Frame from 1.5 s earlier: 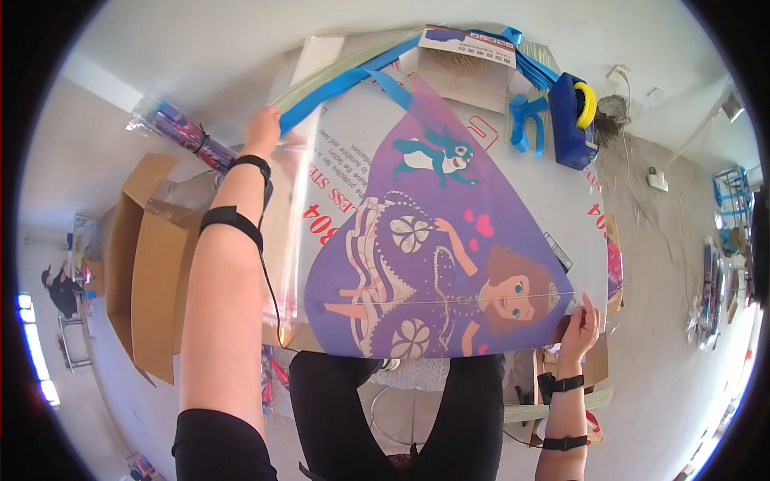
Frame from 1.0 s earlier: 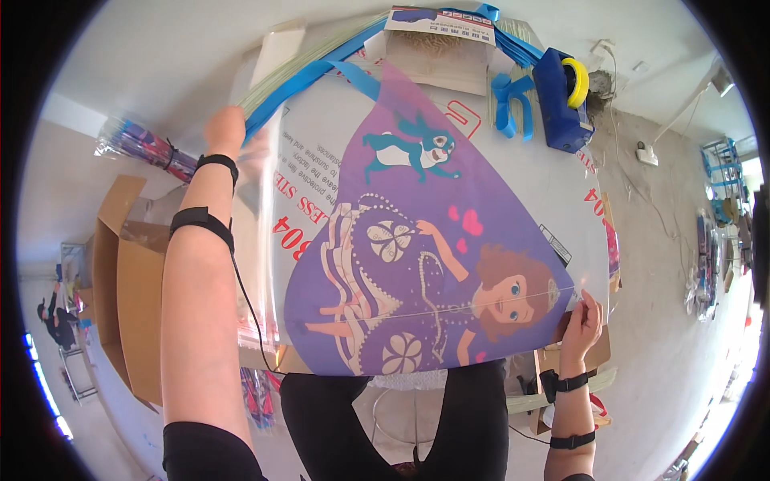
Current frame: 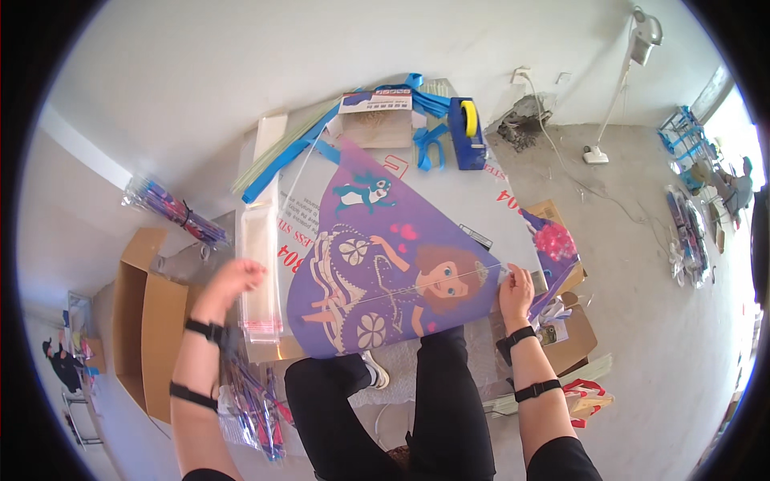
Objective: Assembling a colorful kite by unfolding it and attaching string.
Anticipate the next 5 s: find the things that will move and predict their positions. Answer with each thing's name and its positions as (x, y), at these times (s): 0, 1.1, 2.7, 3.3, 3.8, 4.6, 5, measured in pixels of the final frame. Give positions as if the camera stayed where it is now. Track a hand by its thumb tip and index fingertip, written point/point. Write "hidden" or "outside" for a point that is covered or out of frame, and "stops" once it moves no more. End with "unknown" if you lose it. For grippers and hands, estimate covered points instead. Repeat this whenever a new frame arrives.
thin white kite rod: (286, 198) (470, 229) (474, 241) (476, 239) (474, 228) (289, 196) (275, 175)
long clear tape strip: hidden hidden (484, 214) (484, 255) stops
left hand: (257, 276)/(260, 274) (476, 307)/(477, 305) (483, 318)/(483, 316) (483, 306)/(484, 304) (482, 307)/(483, 304) (291, 258)/(292, 256) (252, 213)/(254, 213)
right hand: (509, 276)/(508, 266) (467, 270)/(462, 269) (495, 257)/(493, 262) (490, 328)/(485, 331) (488, 332)/(483, 335) (500, 337)/(497, 340) (502, 340)/(499, 343)

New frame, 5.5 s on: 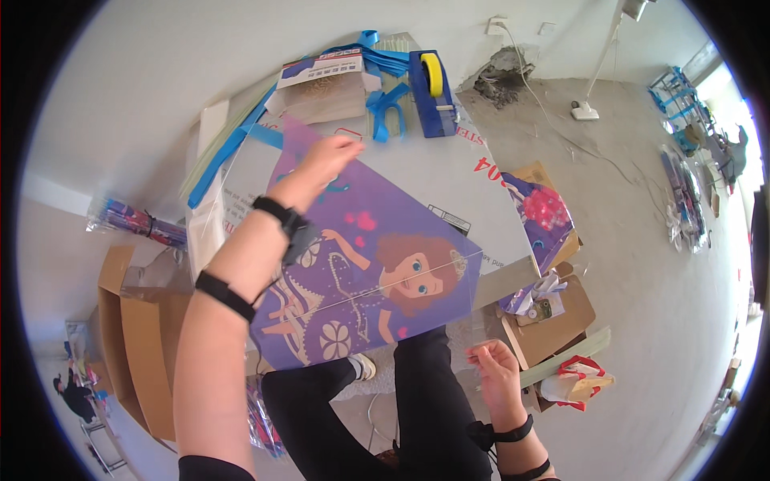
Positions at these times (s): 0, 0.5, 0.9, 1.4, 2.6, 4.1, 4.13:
long clear tape strip: (469, 240) (465, 235) (466, 240) (436, 238) (374, 290) (380, 278) (378, 280)
left hand: (359, 146)/(359, 152) (440, 106)/(441, 112) (444, 115)/(440, 118) (339, 102)/(343, 91) (256, 325)/(254, 322) (276, 312)/(274, 309) (276, 312)/(275, 310)
right hand: (484, 349)/(479, 352) (480, 360)/(478, 363) (479, 370)/(480, 373) (501, 360)/(503, 363) (512, 253)/(511, 250) (501, 227)/(502, 220) (502, 227)/(502, 219)

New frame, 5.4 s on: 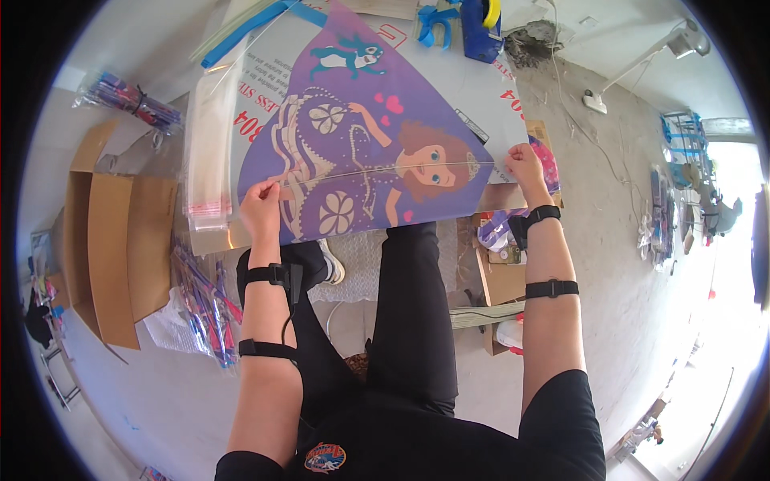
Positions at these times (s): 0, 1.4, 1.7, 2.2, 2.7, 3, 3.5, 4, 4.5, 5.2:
purple princess kite sheet: (359, 150) (359, 150) (359, 150) (359, 150) (359, 150) (359, 150) (359, 150) (359, 150) (359, 150) (342, 172)
long clear tape strip: (397, 166) (394, 168) (395, 167) (392, 167) (392, 167) (387, 165) (383, 167) (386, 167) (388, 158) (377, 181)
left hand: (275, 183)/(271, 183) (277, 183)/(273, 183) (279, 182)/(274, 183) (282, 184)/(272, 184) (286, 180)/(282, 177) (422, 191)/(427, 169) (481, 186)/(486, 162) (344, 202)/(351, 177) (274, 216)/(253, 204) (226, 199)/(233, 182)

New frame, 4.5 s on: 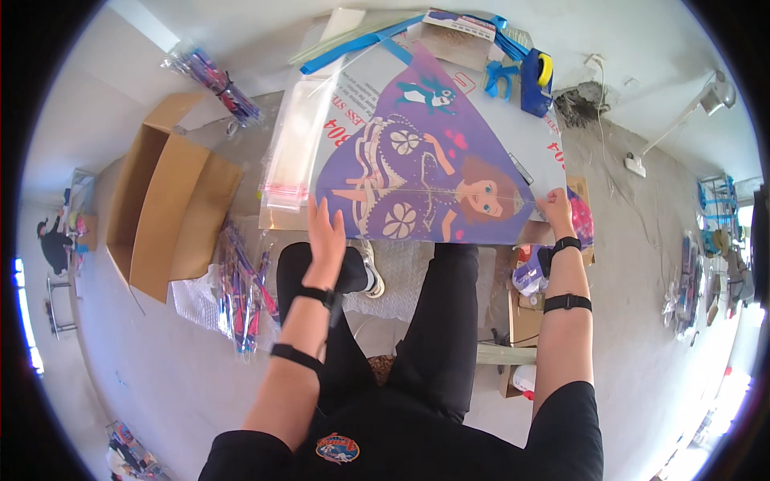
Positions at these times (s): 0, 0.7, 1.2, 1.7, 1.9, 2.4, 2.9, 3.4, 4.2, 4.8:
purple princess kite sheet: (423, 168) (408, 189) (398, 126) (376, 141) stops
long clear tape strip: (443, 191) (436, 201) (393, 153) (383, 168) (382, 166) (379, 160) (375, 158) stops
left hand: (338, 216)/(321, 202) (326, 174)/(330, 166) (383, 20)/(389, 29) (396, 196)/(390, 175) (400, 196)/(394, 171) (395, 192)/(391, 168) (392, 193)/(386, 171) (394, 194)/(387, 172) (392, 194)/(386, 172) (387, 196)/(382, 171)
right hand: (537, 201)/(549, 197) (536, 214)/(539, 210) (423, 249)/(426, 249) (415, 239)/(416, 243) (415, 249)/(411, 253) (425, 245)/(415, 234) (412, 243)/(412, 236) (410, 236)/(415, 232) stops

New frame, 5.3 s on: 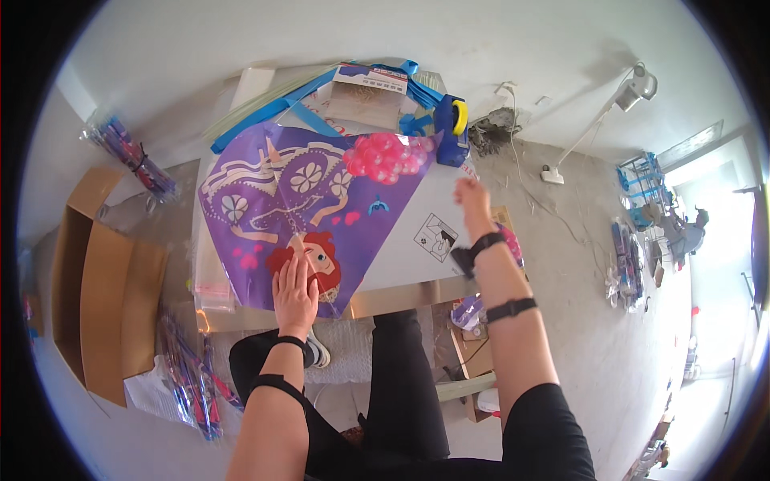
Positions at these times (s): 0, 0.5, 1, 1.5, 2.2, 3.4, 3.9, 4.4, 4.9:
purple princess kite sheet: (298, 216) (298, 216) (298, 216) (298, 216) (298, 216) (307, 225) (307, 225) (308, 227) (310, 231)
long clear tape strip: (300, 236) (300, 236) (300, 236) (300, 236) (300, 236) (311, 241) (312, 242) (313, 243) (315, 248)
short clear tape piece: hidden hidden (470, 147) (484, 170) (353, 315) (347, 318) (348, 319) (351, 322) (355, 326)
left hand: (318, 280)/(308, 256) (317, 285)/(306, 262) (318, 284)/(308, 260) (324, 279)/(315, 254) (321, 283)/(313, 260) (331, 312)/(345, 318) (338, 311)/(343, 321) (345, 312)/(344, 322) (348, 317)/(348, 323)
right hand: (462, 181)/(459, 183) (468, 139)/(466, 145) (473, 145)/(475, 147) (481, 167)/(481, 167) (364, 319)/(360, 314) (353, 319)/(358, 311) (352, 320)/(359, 313) (352, 324)/(362, 317) (358, 334)/(368, 324)

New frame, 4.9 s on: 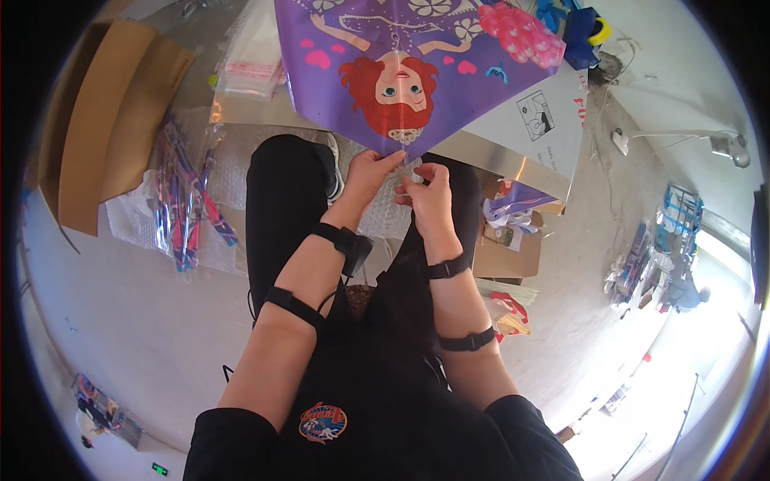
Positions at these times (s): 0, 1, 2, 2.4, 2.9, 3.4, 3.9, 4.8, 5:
purple princess kite sheet: (397, 42) (398, 42) (437, 133) (450, 19) (321, 52) (339, 34) (370, 44) (381, 36) (385, 35)
long clear tape strip: (398, 60) (399, 60) hidden hidden hidden outside (383, 13) (390, 13) (394, 12)
left hand: (404, 152)/(397, 159) (401, 153)/(396, 151) (400, 190)/(401, 128) outside outside outside outside (300, 80)/(300, 83) (322, 74)/(314, 67)
right hand: (406, 176)/(419, 169) (408, 162)/(401, 167) (594, 250)/(593, 235) (524, 188)/(553, 161) (419, 153)/(435, 121) (452, 143)/(455, 116) (469, 136)/(482, 114) (487, 135)/(495, 108) (488, 136)/(495, 108)

